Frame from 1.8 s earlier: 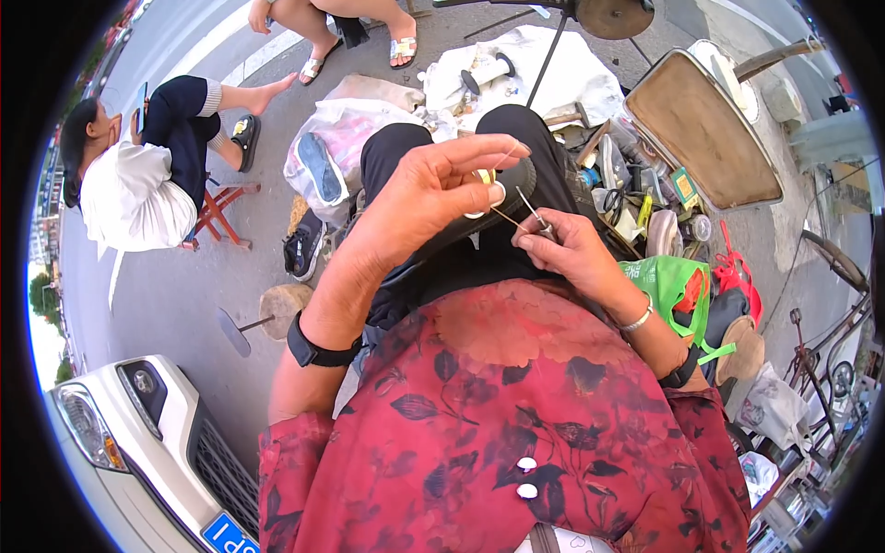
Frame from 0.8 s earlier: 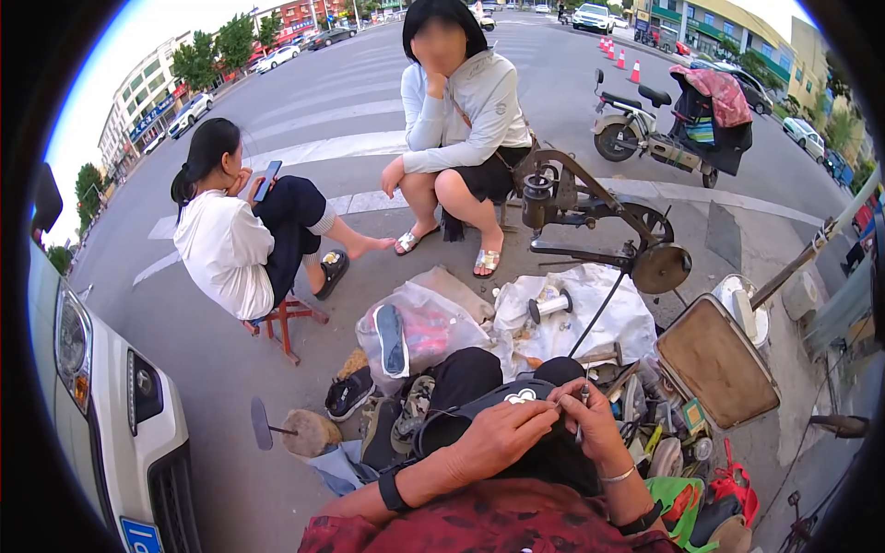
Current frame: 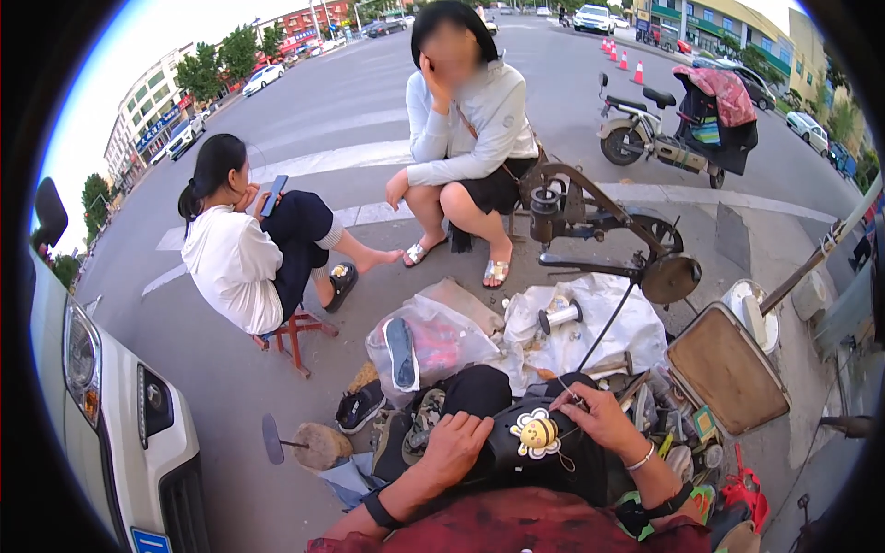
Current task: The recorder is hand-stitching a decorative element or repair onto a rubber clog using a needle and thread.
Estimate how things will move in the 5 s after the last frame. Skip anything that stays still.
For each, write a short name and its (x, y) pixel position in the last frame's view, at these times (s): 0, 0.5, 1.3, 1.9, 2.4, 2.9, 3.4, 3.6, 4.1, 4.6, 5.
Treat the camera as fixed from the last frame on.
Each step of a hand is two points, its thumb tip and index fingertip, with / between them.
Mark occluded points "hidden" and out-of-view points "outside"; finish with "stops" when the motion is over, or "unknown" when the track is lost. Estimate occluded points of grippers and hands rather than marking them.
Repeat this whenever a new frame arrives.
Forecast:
black rubber clog with bee decoration: (514, 445) (543, 449) (529, 450) (526, 459) (522, 462) (532, 453) (526, 422) (487, 383) (460, 371) stops
metal stitching awl: (577, 401) (616, 387) (597, 406) (591, 413) (586, 416) (600, 416) (631, 420) (624, 427) (555, 400) (538, 395) (551, 422)
tan stitching thread: (564, 456) (572, 381) (558, 400) (554, 411) (551, 415) (562, 407) (590, 399) (561, 406) (527, 362) stops
left hand: (485, 437)/(496, 418) (489, 431)/(503, 418) (392, 399)/(393, 425) (312, 404)/(317, 423) (316, 410)/(322, 426) (494, 458)/(505, 453) (530, 436)/(544, 415) (485, 404)/(492, 374) (469, 399)/(465, 362) unknown
right hand: (572, 406)/(570, 403) (596, 400)/(594, 398) (590, 410)/(588, 401) (585, 416)/(586, 408) (584, 421)/(584, 410) (590, 420)/(593, 409) (609, 410)/(614, 398) (604, 422)/(605, 415) (566, 413)/(557, 387) (546, 415)/(535, 384) (550, 416)/(536, 386)

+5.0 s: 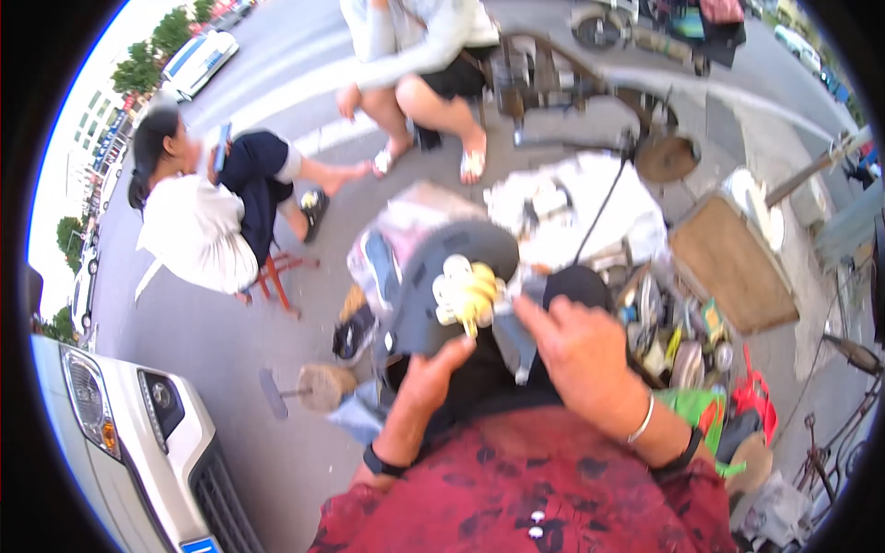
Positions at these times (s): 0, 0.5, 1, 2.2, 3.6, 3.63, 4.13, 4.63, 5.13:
black rubber clog with bee decoration: (440, 297) (481, 348) (479, 348) (503, 374) stops
metal stitching awl: (553, 342) (570, 368) (564, 357) hidden (578, 380) (578, 379) (579, 381) stops
tan stitching thread: (518, 270) (518, 270) (518, 270) (518, 270) (468, 383) (469, 387) (483, 403) (422, 400) (422, 409)
left hand: (473, 344)/(461, 304) (523, 384)/(523, 360) (521, 378)/(519, 361) (518, 433)/(520, 399) (441, 390)/(452, 376) (442, 395)/(452, 381) (452, 392)/(462, 398) (513, 388)/(524, 365) (542, 379)/(547, 354)
right hand: (550, 336)/(530, 301) (575, 378)/(561, 351) (569, 365)/(552, 346) (600, 388)/(594, 379) (594, 385)/(599, 374) (593, 385)/(599, 374) (591, 387)/(597, 377) (591, 393)/(596, 380) (590, 395)/(594, 381)

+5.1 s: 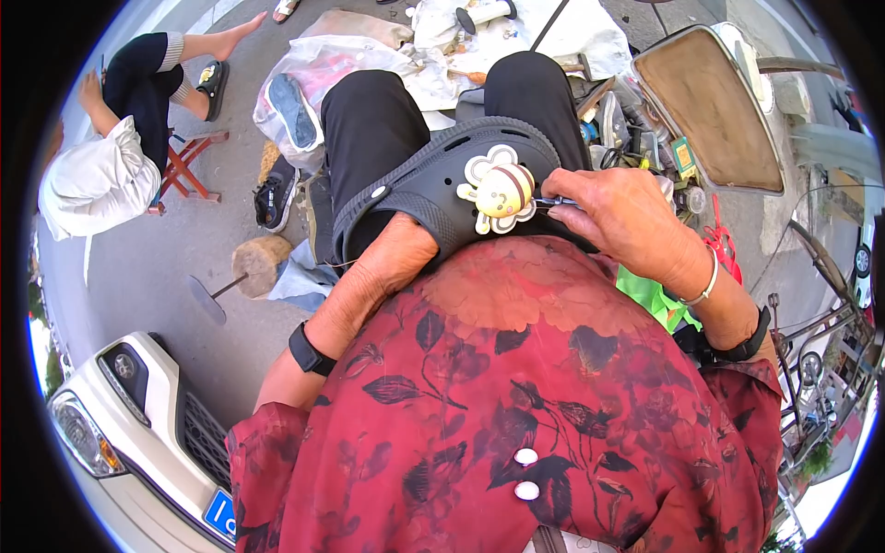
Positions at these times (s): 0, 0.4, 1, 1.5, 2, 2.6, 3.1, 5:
black rubber clog with bee decoration: (449, 191) (448, 190) (431, 201) (425, 210) (422, 210) (421, 192) (421, 108) (369, 146)
metal stitching awl: (556, 202) (558, 201) (536, 218) (546, 236) (532, 225) hidden hidden (493, 104)
tan stitching thread: (339, 264) (340, 262) (341, 275) (425, 254) (516, 234) hidden hidden hidden
left hand: (496, 196)/(499, 163) (492, 196)/(497, 161) (467, 213)/(474, 177) (452, 210)/(455, 182) (459, 191)/(461, 170) (474, 165)/(473, 148) (438, 94)/(451, 89) (484, 107)/(470, 56)
right hand: (564, 216)/(569, 197) (563, 212)/(569, 197) (545, 231)/(543, 207) (549, 248)/(531, 215) (549, 235)/(541, 220) (510, 207)/(517, 209) (514, 102)/(521, 101) (545, 130)/(525, 105)

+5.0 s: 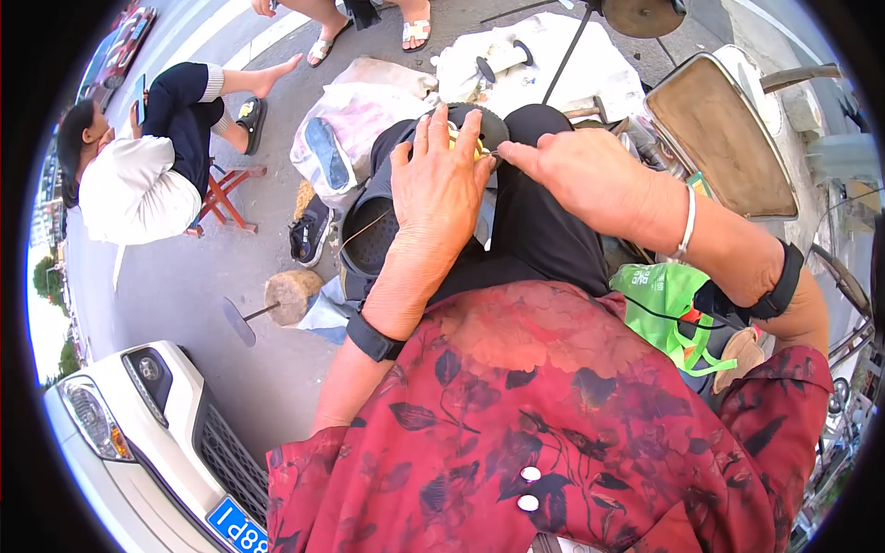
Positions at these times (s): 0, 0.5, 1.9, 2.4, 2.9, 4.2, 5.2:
black rubber clog with bee decoration: (391, 194) (380, 184) (379, 202) (436, 202) (436, 202) (436, 202) (431, 178)
metal stitching awl: (498, 156) (550, 164) (551, 120) (521, 171) (549, 108) (518, 74) (567, 55)
tan stitching thread: hidden (493, 156) (509, 189) (486, 161) (504, 142) hidden (504, 123)
left hand: (493, 158)/(478, 111) (481, 169)/(467, 114) (525, 139)/(525, 113) (429, 83)/(456, 88) (494, 156)/(509, 127) (471, 125)/(487, 112) (395, 231)/(386, 201)
right hand: (545, 178)/(527, 156) (580, 181)/(547, 163) (563, 143)/(533, 92) (514, 183)/(518, 167) (537, 134)/(533, 135) (501, 90)/(482, 90) (553, 56)/(538, 54)

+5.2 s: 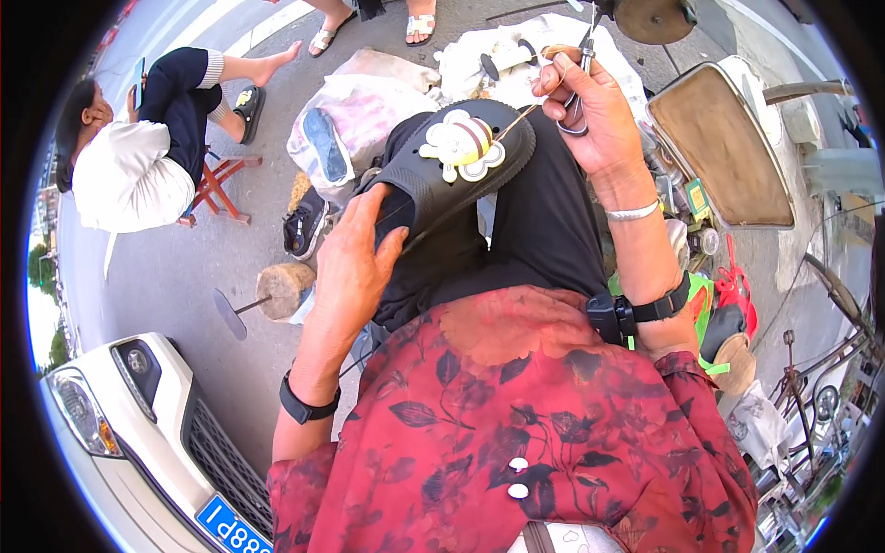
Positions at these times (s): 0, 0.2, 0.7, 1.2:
black rubber clog with bee decoration: (440, 173) (442, 172) (460, 177) (447, 176)
left hand: (400, 225)/(392, 194) (401, 224)/(403, 203) (429, 219)/(437, 250) (417, 211)/(422, 250)
right hand: (571, 57)/(555, 55) (572, 57)/(558, 54) (561, 55)/(548, 45) (553, 53)/(543, 46)

